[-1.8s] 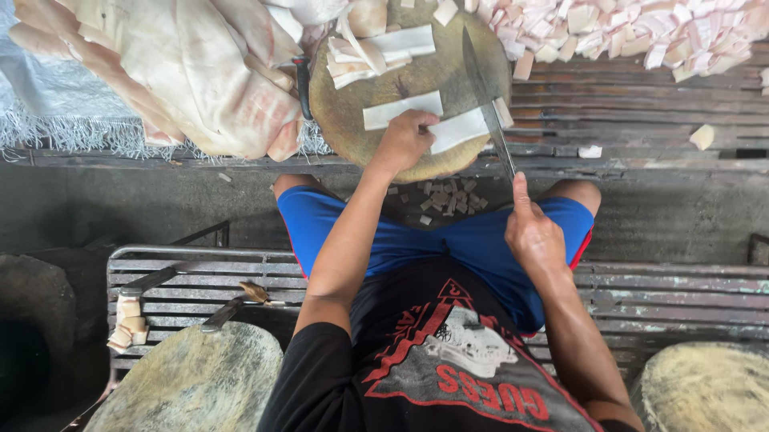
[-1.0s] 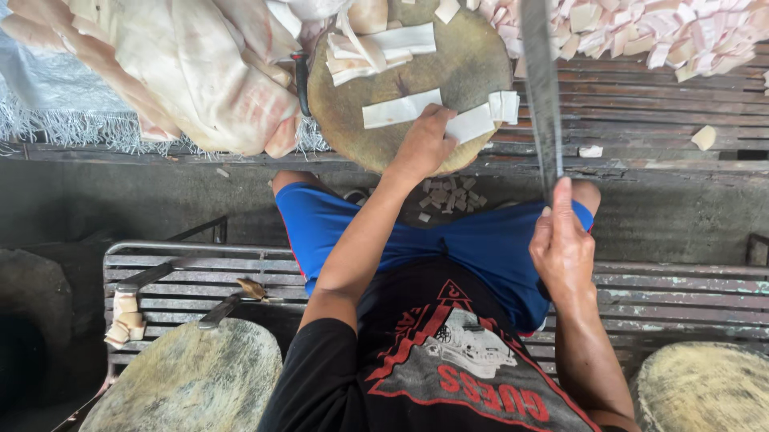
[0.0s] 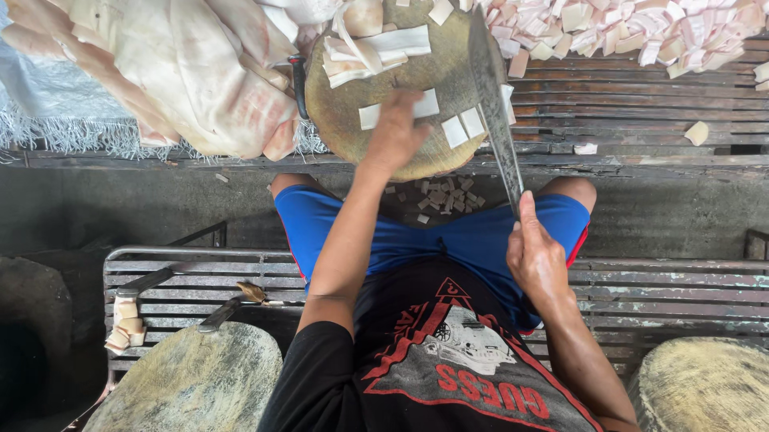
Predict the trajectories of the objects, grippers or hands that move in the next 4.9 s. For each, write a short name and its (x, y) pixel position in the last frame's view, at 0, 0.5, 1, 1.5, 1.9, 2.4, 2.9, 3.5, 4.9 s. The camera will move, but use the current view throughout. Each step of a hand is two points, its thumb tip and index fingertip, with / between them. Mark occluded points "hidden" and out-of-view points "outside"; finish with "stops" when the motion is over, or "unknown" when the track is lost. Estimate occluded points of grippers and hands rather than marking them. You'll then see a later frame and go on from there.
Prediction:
long machete knife: (496, 114) (509, 106) (567, 88) (544, 96) (517, 97) (508, 99) (464, 125) (516, 94) (535, 94)
white pork skin strip: (399, 109) (446, 98) (464, 127) (456, 132) (448, 135) (443, 137) (443, 140) hidden hidden
ragged pork skin strip: (354, 42) (354, 42) (354, 42) (354, 42) (354, 42) (354, 42) (354, 42) (352, 34) (446, 133)
left hand: (427, 130)/(419, 97) (429, 137)/(427, 102) (427, 153)/(448, 122) (426, 161)/(436, 122) (425, 153)/(434, 131) (428, 147)/(434, 134) (407, 128)/(410, 114) (365, 45)/(335, 21) (398, 161)/(417, 147)
right hand: (517, 229)/(529, 193) (528, 213)/(538, 178) (556, 203)/(583, 172) (540, 209)/(561, 179) (532, 210)/(547, 177) (525, 221)/(541, 188) (508, 239)/(511, 201) (538, 193)/(547, 159) (533, 209)/(548, 177)

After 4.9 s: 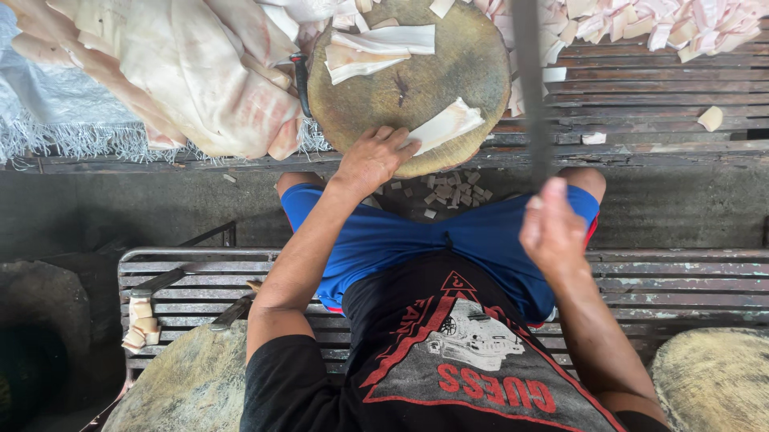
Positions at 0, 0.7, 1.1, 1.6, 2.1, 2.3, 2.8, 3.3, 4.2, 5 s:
long machete knife: (531, 84) (469, 113) (467, 108) (451, 118) (443, 125) (492, 101) (467, 105) (499, 87) (504, 97) (510, 91)
ragged pork skin strip: (442, 127) (441, 132) (444, 124) (428, 135) (423, 141) (427, 137) (416, 142) hidden hidden hidden
white pork skin strip: (401, 38) (401, 38) (401, 38) (401, 38) (401, 38) (401, 38) (401, 38) (401, 38) (399, 53) (456, 128)
left hand: (396, 158)/(414, 143) (403, 154)/(423, 136) (408, 152)/(428, 133) (401, 159)/(407, 132) (410, 153)/(412, 129) (413, 153)/(414, 129) (408, 158)/(405, 130) (361, 69)/(364, 34) (381, 76)/(368, 42) (439, 154)/(442, 117)
right hand: (533, 201)/(547, 169) (520, 211)/(519, 171) (511, 209)/(517, 174) (505, 217)/(505, 179) (503, 221)/(500, 183) (518, 219)/(529, 185) (507, 229)/(515, 197) (537, 182)/(537, 147) (530, 197)/(536, 159) (536, 199)/(548, 162)

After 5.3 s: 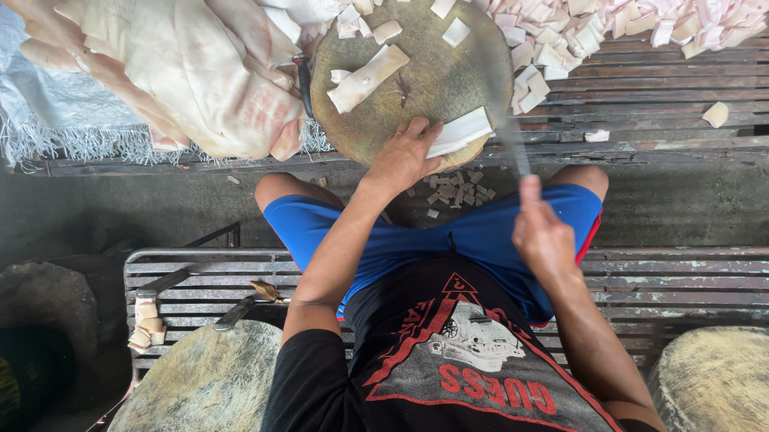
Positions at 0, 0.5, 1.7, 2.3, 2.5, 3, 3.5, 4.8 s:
long machete knife: (501, 102) (474, 109) (519, 94) (443, 130) (482, 106) (461, 118) (509, 82) (472, 121)
white pork skin strip: (457, 132) (450, 135) (432, 140) (430, 142) (428, 146) (434, 141) hidden hidden
cream pork skin strip: (368, 78) (368, 78) (368, 78) (368, 78) (368, 78) (368, 78) (369, 82) (439, 145)
left hand: (441, 163)/(439, 123) (445, 164)/(442, 123) (420, 170)/(413, 138) (426, 163)/(419, 133) (425, 164)/(417, 134) (410, 161)/(398, 129) (367, 107)/(346, 65) (415, 170)/(421, 148)
right hand: (527, 208)/(539, 176) (515, 218)/(516, 181) (528, 214)/(542, 182) (498, 225)/(495, 188) (521, 223)/(526, 188) (508, 230)/(510, 191) (535, 189)/(542, 153) (514, 221)/(516, 185)

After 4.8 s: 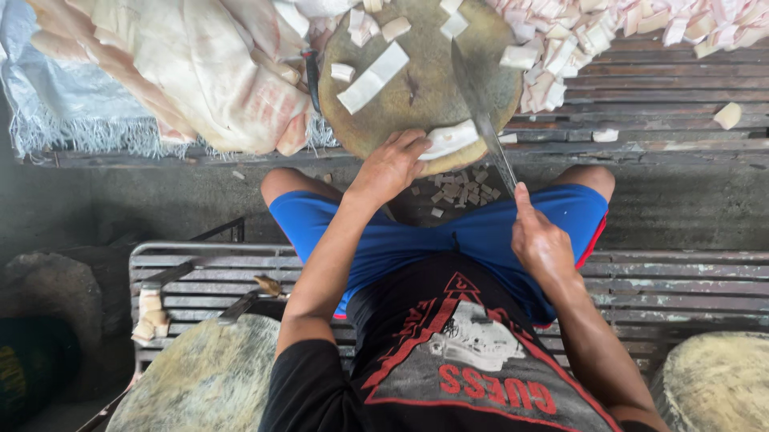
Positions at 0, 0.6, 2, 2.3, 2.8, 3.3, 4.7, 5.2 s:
long machete knife: (481, 118) (505, 98) (466, 118) (490, 110) (539, 87) (528, 99) (457, 120) (443, 169)
white pork skin strip: (373, 78) (373, 78) (379, 78) (385, 79) (457, 140) (444, 146) (433, 153) (433, 143)
left hand: (422, 166)/(429, 144) (427, 168)/(428, 153) (386, 113)/(367, 76) (390, 110)/(371, 77) (443, 161)/(444, 132) (419, 176)/(421, 142) (428, 171)/(419, 136) (394, 161)/(380, 129)
right hand: (521, 220)/(524, 183) (532, 215)/(543, 180) (509, 230)/(513, 195) (532, 208)/(534, 173) (551, 203)/(568, 169) (538, 217)/(555, 187) (501, 233)/(504, 201) (503, 243)/(496, 208)

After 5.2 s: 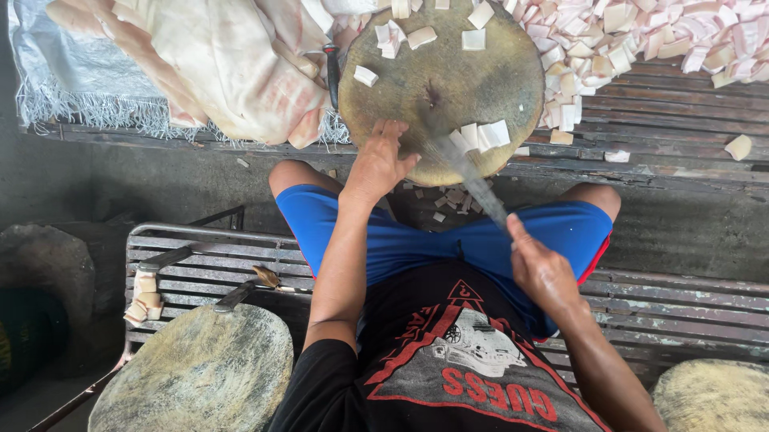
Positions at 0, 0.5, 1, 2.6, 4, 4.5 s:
long machete knife: (464, 170) (427, 77) (324, 9) (657, 59) (507, 131) (498, 113)
wide white pork skin sheet: hidden hidden outside (513, 16) (477, 102) (475, 109)
left hand: (415, 158)/(404, 125) (353, 104)/(332, 74) (307, 34)/outside outside (403, 125)/(396, 110) (409, 167)/(400, 138)
right hand: (518, 249)/(515, 214) (466, 174)/(471, 136) (369, 94)/(365, 50) (608, 155)/(655, 119) (536, 241)/(544, 204) (531, 223)/(540, 187)

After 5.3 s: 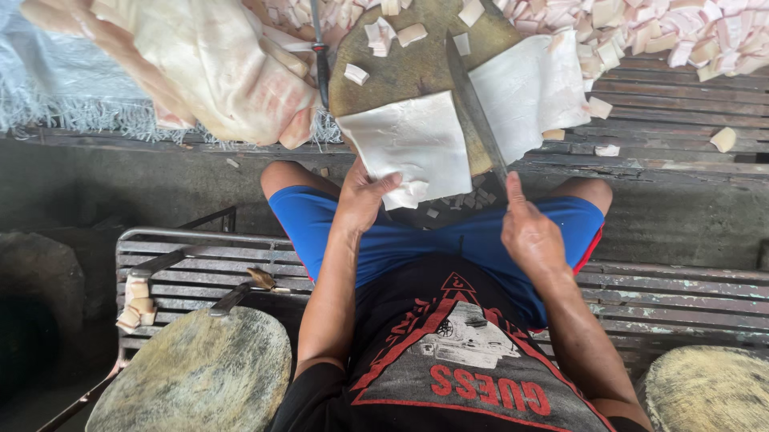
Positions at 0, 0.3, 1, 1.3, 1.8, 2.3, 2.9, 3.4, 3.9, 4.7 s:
long machete knife: (475, 108) (546, 88) (554, 93) (601, 93) (595, 95) (507, 106) (589, 104) (479, 125) (441, 117) (456, 113)
wide white pork skin sheet: (529, 94) (529, 94) (529, 94) (529, 86) (498, 86) (439, 108) (415, 125) (402, 137) (397, 150) (383, 151)
square wrinkled pork skin piece: (406, 146) (371, 104) (389, 18) stops
left hand: (400, 174)/(392, 146) (379, 112)/(361, 66) (475, 96)/(435, 74) (510, 102)/(458, 72) (464, 74)/(462, 74) (402, 106)/(374, 95) (384, 137)/(368, 109) (376, 152)/(361, 121) (371, 166)/(357, 135) (382, 152)/(371, 122)
right hand: (512, 216)/(516, 174) (547, 205)/(568, 168) (549, 208)/(569, 172) (572, 210)/(601, 174) (570, 207)/(596, 170) (534, 219)/(544, 183) (574, 232)/(610, 210) (524, 233)/(527, 193) (496, 213)/(491, 176) (506, 211)/(504, 172)

